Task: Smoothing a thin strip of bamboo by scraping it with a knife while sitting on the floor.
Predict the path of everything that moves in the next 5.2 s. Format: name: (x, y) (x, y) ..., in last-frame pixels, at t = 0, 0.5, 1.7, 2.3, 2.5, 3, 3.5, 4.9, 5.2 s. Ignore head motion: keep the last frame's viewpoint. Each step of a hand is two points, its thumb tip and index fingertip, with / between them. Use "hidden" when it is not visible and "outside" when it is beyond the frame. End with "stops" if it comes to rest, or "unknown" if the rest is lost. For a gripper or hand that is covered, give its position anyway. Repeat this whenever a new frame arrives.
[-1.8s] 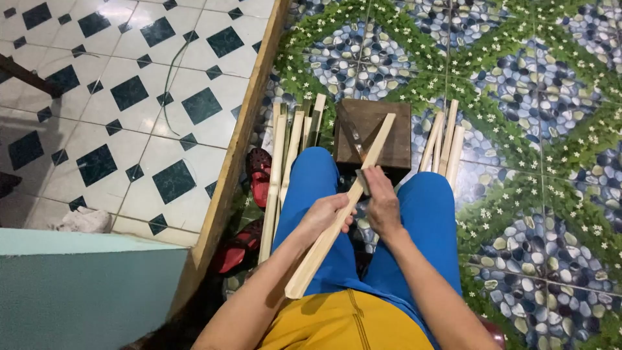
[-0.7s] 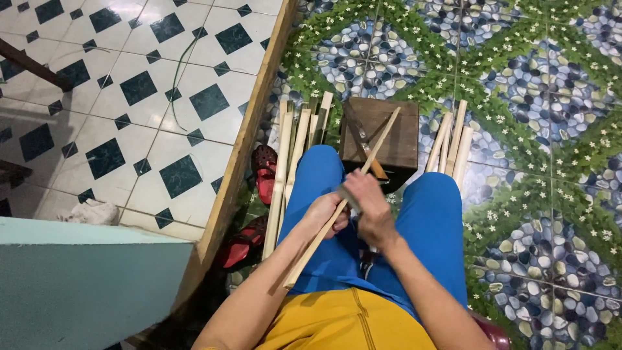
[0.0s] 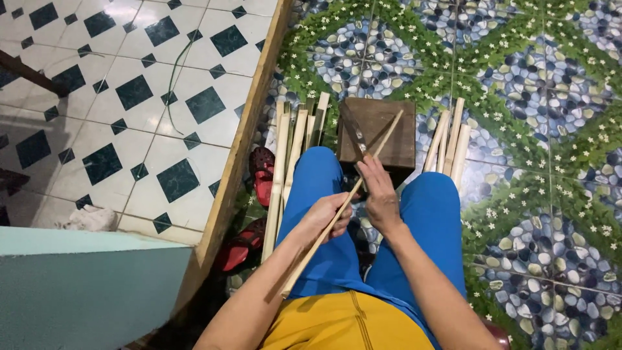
long flat bamboo strip: (351, 194) (342, 204) (353, 198) (362, 191) (360, 193) (365, 197) (353, 197) (360, 198) (355, 199)
small grey sanding pad: (363, 179) (353, 202) (373, 170) (394, 159) (377, 163) hidden hidden (395, 151) (378, 160)
left hand: (348, 195)/(359, 196) (349, 192)/(355, 192) (361, 195)/(366, 198) (358, 205)/(363, 208) (353, 213)/(361, 210) (354, 220)/(362, 217) (349, 227)/(348, 208) (350, 216)/(347, 224) (347, 213)/(351, 219)
right hand: (381, 187)/(358, 163) (360, 199)/(346, 187) (386, 185)/(370, 153) (408, 173)/(396, 138) (401, 177)/(381, 143) (418, 158)/(401, 129) (410, 146)/(393, 134) (412, 163)/(397, 132) (391, 161)/(381, 141)

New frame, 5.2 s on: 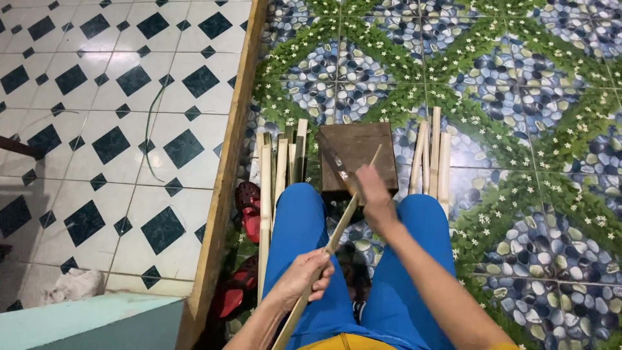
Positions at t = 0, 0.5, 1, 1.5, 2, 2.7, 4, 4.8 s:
long flat bamboo strip: (336, 236) (335, 237) (337, 244) (338, 236) (339, 230) (326, 235) (320, 235) (326, 242)
small grey sanding pad: (357, 189) (348, 205) (381, 174) (379, 176) (372, 177) (334, 220) (339, 201) (348, 206)
left hand: (330, 253)/(335, 258) (325, 246)/(335, 253) (332, 252)/(339, 263) (329, 249)/(341, 251) (325, 245)/(333, 251) (322, 236)/(329, 233) (324, 226)/(322, 232) (335, 220)/(337, 236)
right hand: (370, 188)/(356, 170) (356, 202)/(348, 187) (388, 180)/(385, 158) (383, 180)/(380, 161) (390, 192)/(380, 157) (346, 219)/(332, 204) (357, 207)/(340, 185) (365, 210)/(346, 190)

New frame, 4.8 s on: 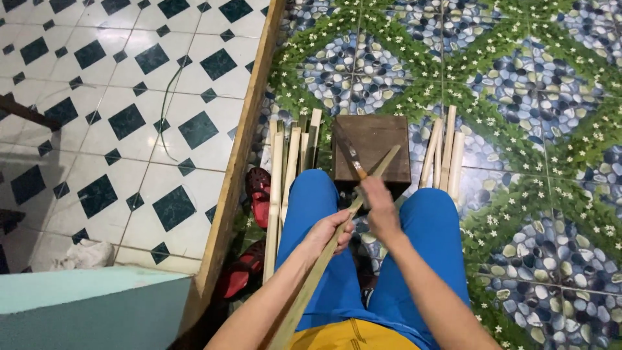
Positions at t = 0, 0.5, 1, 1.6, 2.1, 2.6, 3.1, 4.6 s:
long flat bamboo strip: (339, 229) (342, 226) (345, 227) (347, 226) (349, 218) (350, 220) (349, 220) (348, 212)
small grey sanding pad: (362, 196) (367, 194) (375, 192) (371, 194) (364, 197) (354, 204) (370, 184) (354, 210)
left hand: (350, 208)/(351, 224) (350, 226)/(357, 218) (350, 219)/(354, 208) (352, 225)/(359, 216) (353, 231)/(356, 212) (352, 240)/(355, 217) (349, 237)/(357, 222) (342, 222)/(347, 221)
right hand: (378, 201)/(361, 180) (382, 202)/(369, 179) (396, 209)/(377, 175) (385, 205)/(372, 179) (378, 206)/(364, 180) (368, 203)/(350, 190) (385, 190)/(374, 169) (367, 209)/(352, 194)

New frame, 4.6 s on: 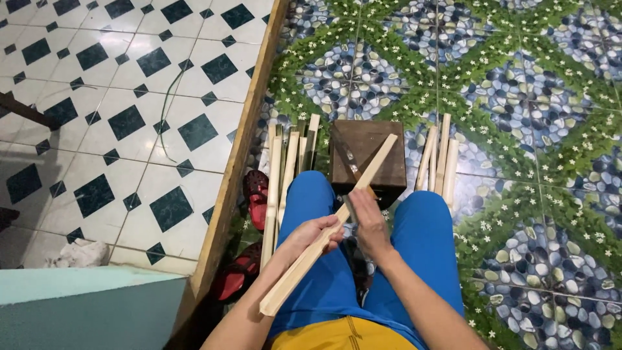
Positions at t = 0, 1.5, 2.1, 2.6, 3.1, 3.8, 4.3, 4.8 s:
small grey sanding pad: (350, 209) (359, 194) (337, 207) (351, 198) (344, 205) (367, 173) (344, 200) (345, 201)
left hand: (338, 222)/(342, 221) (335, 203)/(354, 218) (337, 211)/(346, 227) (336, 211)/(345, 223) (335, 216)/(341, 220) (332, 211)/(341, 222) (332, 215)/(334, 232) (339, 211)/(338, 222)
right hand: (362, 208)/(348, 193) (377, 203)/(363, 178) (355, 214)/(337, 190) (365, 211)/(354, 181) (363, 213)/(344, 188) (376, 179)/(374, 156) (363, 204)/(344, 187) (358, 200)/(345, 192)

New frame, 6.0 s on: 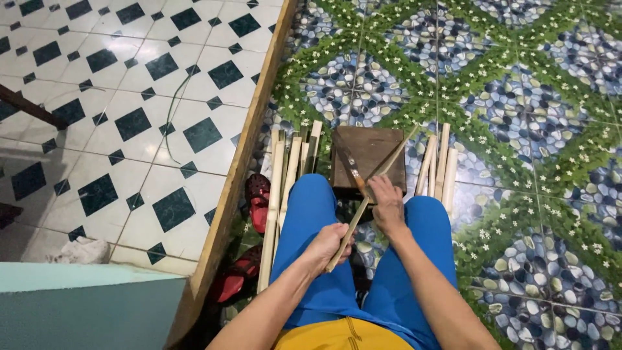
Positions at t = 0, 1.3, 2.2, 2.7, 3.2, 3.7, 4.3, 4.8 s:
small grey sanding pad: (370, 193) (361, 207) (362, 201) (354, 201) (353, 212) (371, 196) (355, 221) (361, 211)
left hand: (346, 223)/(351, 232) (348, 225)/(350, 226) (343, 217)/(349, 217) (345, 216)/(348, 217) (335, 227)/(342, 224) (344, 229)/(347, 237) (343, 222)/(346, 231) (347, 227)/(350, 233)
right hand: (385, 207)/(369, 181) (374, 217)/(362, 191) (380, 206)/(362, 183) (363, 206)/(351, 183) (370, 221)/(353, 195) (382, 205)/(375, 180) (368, 227)/(355, 201) (374, 214)/(360, 196)

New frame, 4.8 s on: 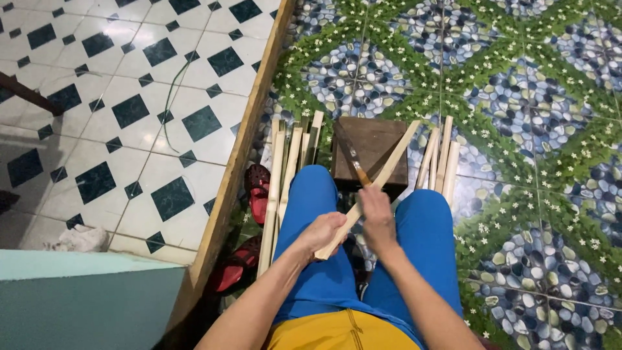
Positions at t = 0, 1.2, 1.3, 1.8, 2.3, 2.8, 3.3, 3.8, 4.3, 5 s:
long flat bamboo strip: (374, 189) (361, 185) (362, 184) (369, 184) (376, 188) (355, 204) (334, 219) (334, 224) stops
small grey sanding pad: (360, 203) (351, 207) (344, 212) (361, 188) (375, 187) (357, 197) (337, 223) (347, 200) (343, 204) (343, 207)
left hand: (345, 219)/(348, 225) (341, 209)/(346, 220) (340, 207)/(346, 219) (350, 214)/(351, 217) (346, 221)/(356, 224) (326, 238)/(338, 234) (336, 238)/(347, 220) (334, 242)/(332, 224) (334, 241)/(332, 223) (345, 231)/(344, 213)
right hand: (373, 206)/(359, 188) (362, 205)/(349, 184) (354, 211)/(341, 190) (368, 192)/(358, 175) (385, 193)/(375, 174) (365, 197)/(362, 199) (338, 222)/(333, 206) (361, 201)/(345, 184) (357, 209)/(340, 189) (348, 203)/(339, 200)

